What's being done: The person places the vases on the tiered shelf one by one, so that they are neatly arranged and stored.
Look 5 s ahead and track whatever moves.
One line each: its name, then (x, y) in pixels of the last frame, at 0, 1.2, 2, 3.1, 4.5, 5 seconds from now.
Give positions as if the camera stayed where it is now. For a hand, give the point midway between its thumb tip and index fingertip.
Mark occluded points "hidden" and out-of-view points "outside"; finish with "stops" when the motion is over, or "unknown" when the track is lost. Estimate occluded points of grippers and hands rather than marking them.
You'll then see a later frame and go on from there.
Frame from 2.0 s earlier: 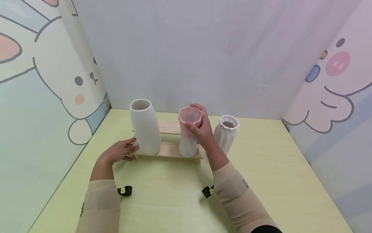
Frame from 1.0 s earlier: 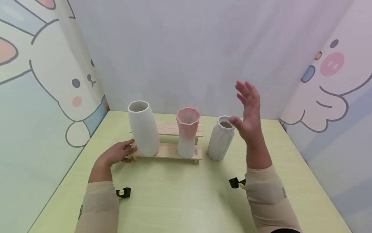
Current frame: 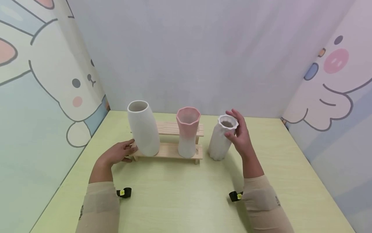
white ribbed vase: (222, 138) (222, 138) (221, 137) (221, 137) (226, 130) (227, 124)
right hand: (230, 121) (230, 120) (229, 120) (228, 119) (235, 108) (237, 102)

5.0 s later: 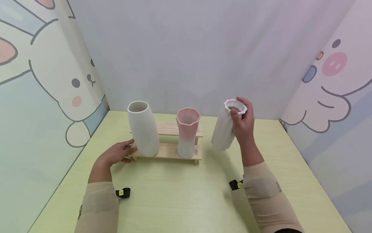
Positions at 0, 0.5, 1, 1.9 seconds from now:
white ribbed vase: (226, 126) (226, 121) (227, 116) (222, 105)
right hand: (236, 103) (237, 96) (238, 89) (231, 76)

